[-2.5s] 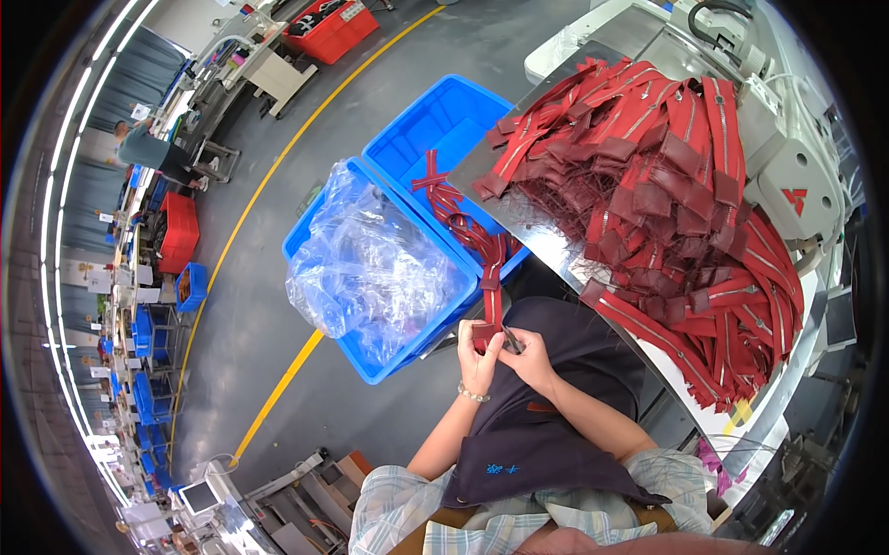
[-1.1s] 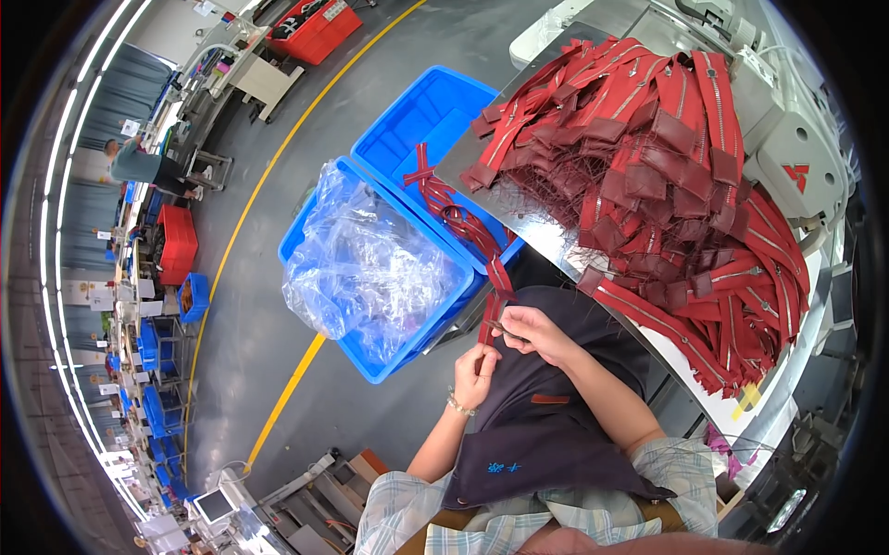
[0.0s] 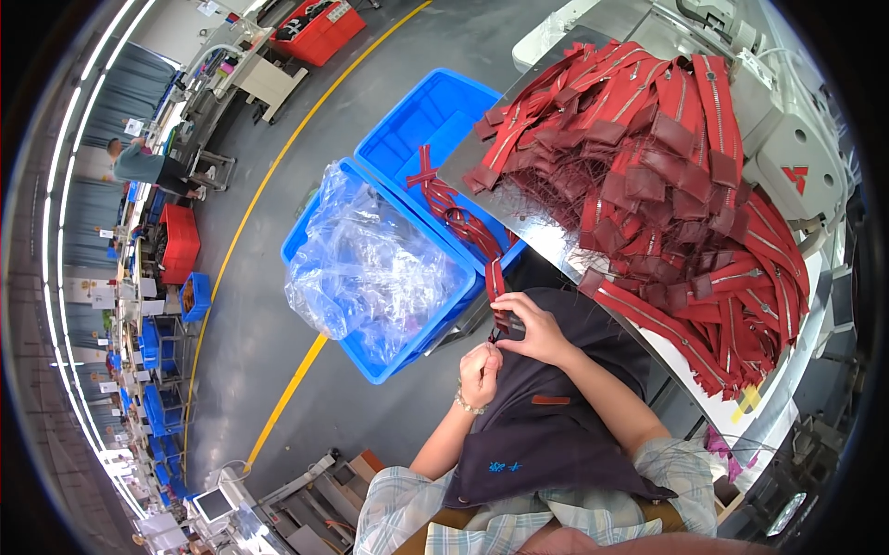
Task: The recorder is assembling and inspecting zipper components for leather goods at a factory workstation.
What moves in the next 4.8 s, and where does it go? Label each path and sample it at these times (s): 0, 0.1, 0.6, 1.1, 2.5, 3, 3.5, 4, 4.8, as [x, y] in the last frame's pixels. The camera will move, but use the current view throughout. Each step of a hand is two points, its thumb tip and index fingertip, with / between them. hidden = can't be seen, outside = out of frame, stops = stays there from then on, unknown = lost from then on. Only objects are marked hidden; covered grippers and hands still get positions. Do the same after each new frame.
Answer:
metal thread snips: [514, 322] [512, 321] [516, 338] [521, 349] [791, 379] [830, 284] [707, 329] [579, 356] [581, 338]
bunch of red zippers: [497, 311] [497, 304] [489, 302] [491, 317] [769, 366] [813, 262] hidden hidden hidden
left hand: [495, 353]/[496, 366] [495, 354]/[496, 366] [489, 338]/[492, 326] [507, 357]/[476, 342] [765, 338]/[777, 340] [737, 206]/[786, 178] [405, 184]/[411, 181] [493, 213]/[495, 207] [520, 218]/[515, 219]
right hand: [503, 337]/[500, 307] [503, 327]/[503, 307] [498, 344]/[501, 340] [508, 359]/[495, 356] [766, 403]/[773, 356] [811, 308]/[811, 276] [697, 417]/[690, 419] [566, 357]/[567, 371] [569, 340]/[570, 351]

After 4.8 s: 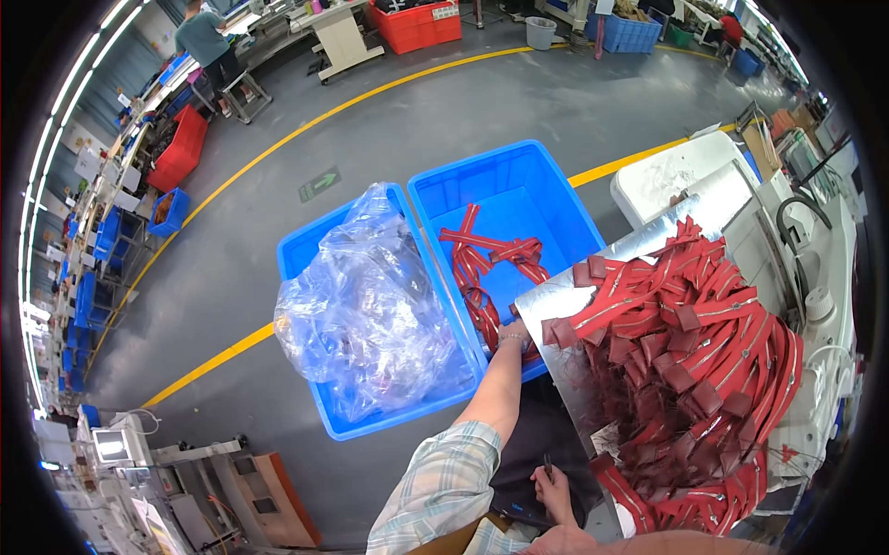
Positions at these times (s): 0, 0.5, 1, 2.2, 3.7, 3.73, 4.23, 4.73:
metal thread snips: [549, 470] [538, 474] [523, 470] [502, 427] [511, 404] [509, 403] [521, 405] [549, 403]
red zipper with leather tab: hidden [516, 308] [499, 382] [471, 462] [486, 447] [485, 447] [470, 430] [489, 395]
red zipper with leather tab: hidden hidden [535, 384] [535, 384] [515, 398] [514, 397] [517, 392] [534, 396]
left hand: [526, 318]/[520, 315] [528, 280]/[525, 277] [498, 410]/[499, 408] [485, 459]/[484, 465] [487, 440]/[489, 444] [487, 441]/[490, 445] [470, 399]/[464, 385] [485, 398]/[477, 403]
right hand: [538, 468]/[534, 477] [527, 474]/[522, 482] [524, 473]/[513, 478] [505, 418]/[491, 427] [501, 415]/[504, 390] [499, 415]/[498, 390] [495, 405]/[501, 394] [528, 405]/[532, 393]

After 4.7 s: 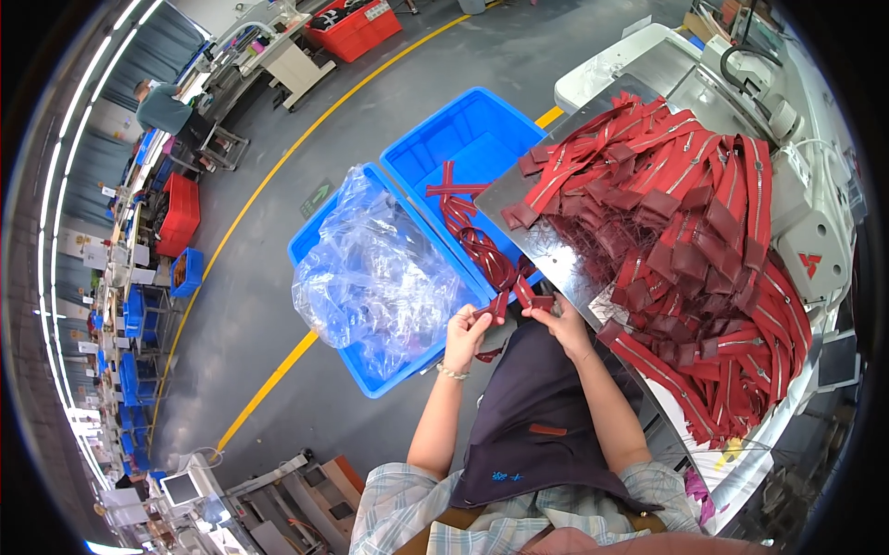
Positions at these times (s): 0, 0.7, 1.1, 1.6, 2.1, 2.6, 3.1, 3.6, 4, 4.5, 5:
metal thread snips: [554, 305] [538, 334] [541, 369] [527, 390] [527, 376] [519, 341] [525, 329] [513, 321] [516, 386] [509, 366] [512, 368]
red zipper with leather tab: [493, 311] [490, 314] [495, 323] [495, 334] [489, 339] [492, 343] [490, 345] [495, 372] [503, 386] [508, 393] [509, 391]
red zipper with leather tab: [525, 290] [519, 307] [527, 315] [518, 356] [507, 381] [506, 387] [503, 386] [507, 407] [528, 380] [522, 391] [523, 391]
left hand: [490, 314]/[484, 322] [507, 350]/[494, 334] [511, 363]/[502, 355] [508, 371]/[496, 357] [505, 380]/[500, 384] [507, 385]/[497, 392] [500, 390]/[491, 393] [505, 414]/[495, 414] [492, 405]/[485, 405] [505, 421]/[491, 421] [500, 421]/[490, 422]
right hand: [534, 311]/[535, 301] [516, 341]/[522, 334] [520, 368]/[526, 366] [508, 393]/[513, 392] [522, 375]/[512, 387] [520, 328]/[511, 339] [527, 320]/[518, 329] [501, 327]/[508, 320] [522, 394]/[515, 393] [512, 357]/[506, 375] [515, 359]/[513, 379]

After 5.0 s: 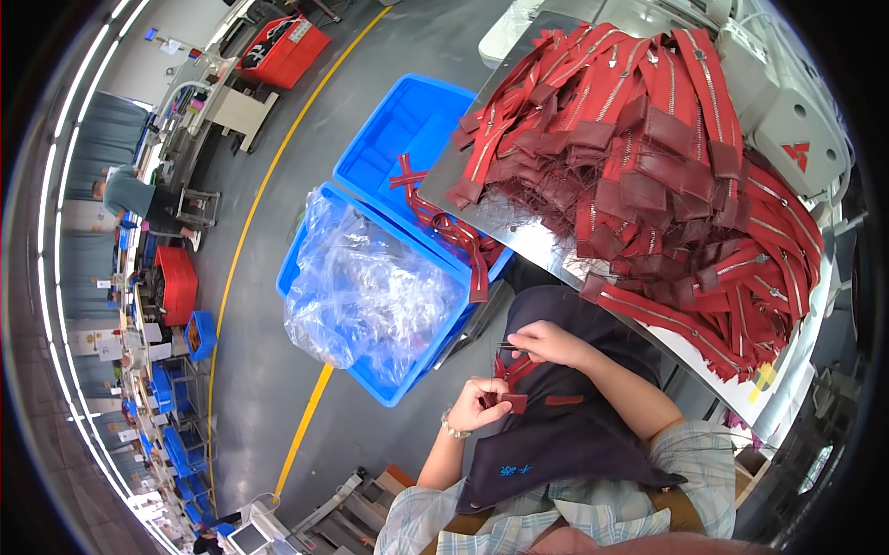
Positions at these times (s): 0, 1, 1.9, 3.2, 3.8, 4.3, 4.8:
metal thread snips: [511, 345] hidden [562, 352] [854, 241] [838, 272] [713, 326] [580, 358]
red zipper with leather tab: [514, 369] [521, 368] [535, 400] [818, 218] [792, 216] hidden hidden
red zipper with leather tab: [525, 368] [530, 364] [544, 404] [822, 212] [796, 213] hidden hidden
left hand: [510, 403]/[501, 406] [545, 399]/[534, 396] [548, 430]/[532, 423] [790, 167]/[791, 86] [753, 278]/[784, 248] [529, 339]/[519, 336] [493, 240]/[490, 240]
right hand: [511, 336]/[516, 356] [513, 338]/[534, 337] [560, 373]/[550, 362] [840, 264]/[841, 234] [820, 281]/[825, 251] [661, 417]/[648, 425] [567, 362]/[570, 372]

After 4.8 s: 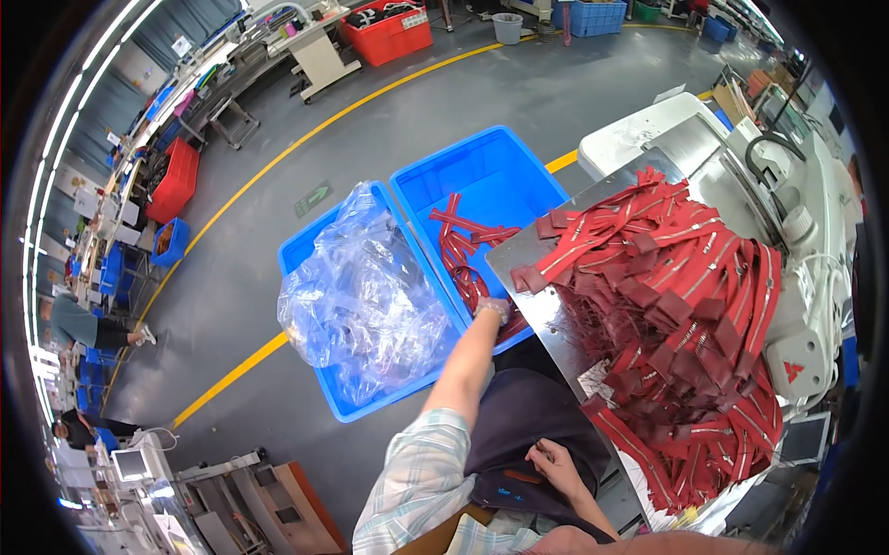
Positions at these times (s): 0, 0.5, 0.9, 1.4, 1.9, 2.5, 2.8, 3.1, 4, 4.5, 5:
metal thread snips: [543, 452] [527, 443] [534, 436] [523, 416] [511, 408] [488, 451] [498, 398] [490, 392] [486, 396] [489, 392] [501, 399]
red zipper with leather tab: hidden [484, 293] [489, 291] [454, 379] [471, 429] [470, 441] [462, 435] [477, 405] hidden hidden hidden
red zipper with leather tab: hidden hidden hidden hidden hidden hidden [481, 322] [481, 322] [481, 322] [487, 337] [488, 344]
left hand: [498, 312]/[495, 310] [486, 274]/[481, 272] [482, 285]/[487, 277] [454, 390]/[442, 367] [459, 437]/[452, 411] [477, 395]/[485, 397] [463, 393]/[473, 403] [472, 404]/[475, 407] [478, 410]/[475, 409] [474, 406]/[474, 394] [480, 395]/[482, 401]
right hand: [531, 452]/[529, 460] [516, 445]/[514, 453] [525, 439]/[522, 447] [517, 421]/[506, 421] [490, 417]/[490, 404] [472, 464]/[472, 456] [504, 396]/[492, 409] [493, 382]/[484, 400] [487, 388]/[494, 402] [489, 397]/[491, 406] [498, 397]/[499, 408]

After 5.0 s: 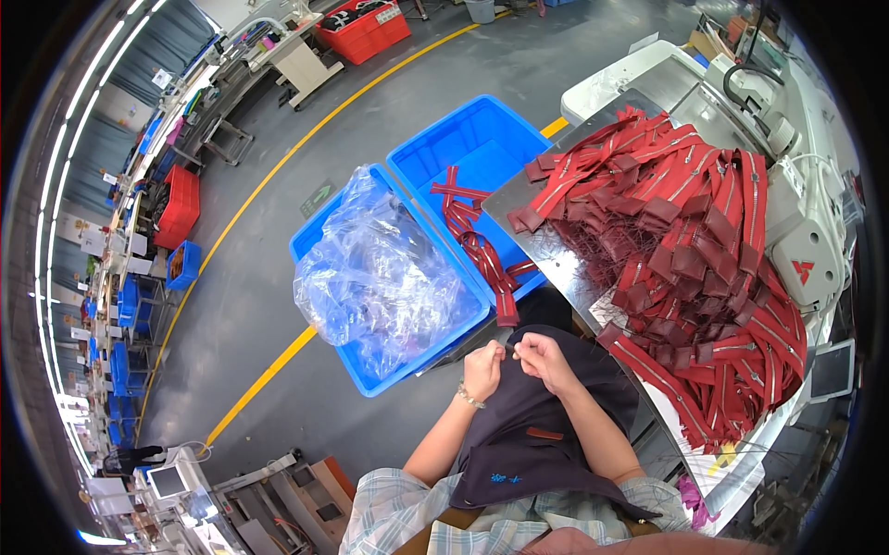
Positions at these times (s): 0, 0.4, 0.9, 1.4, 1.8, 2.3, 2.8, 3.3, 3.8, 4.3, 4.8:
metal thread snips: [521, 347] [523, 313] [526, 318] [538, 318] [554, 321] [552, 329] [548, 374] [568, 391] [592, 385] [685, 429] [820, 324]
red zipper with leather tab: hidden hidden hidden [507, 328] [473, 299] [504, 311] [519, 364] [535, 390] [569, 429] [661, 422] [793, 308]
red zipper with leather tab: [500, 291] [501, 297] [507, 320] [519, 314] [524, 316] [524, 315] [537, 343] [546, 383] [581, 442] [669, 427] [792, 317]
left hand: [501, 347]/[503, 354] [495, 348]/[498, 358] [484, 334]/[487, 310] [524, 343]/[523, 331] [455, 290]/[458, 295] [529, 378]/[532, 342] [529, 406]/[530, 383] [547, 430]/[552, 412] [608, 480]/[599, 468] [696, 397]/[685, 392] [771, 274]/[805, 250]
right hand: [518, 345]/[520, 356] [513, 312]/[515, 317] [515, 334]/[515, 328] [531, 326]/[530, 332] [538, 335]/[544, 322] [535, 342]/[542, 341] [530, 390]/[539, 385] [552, 422]/[559, 409] [575, 398]/[558, 381] [678, 440]/[655, 441] [813, 334]/[812, 334]

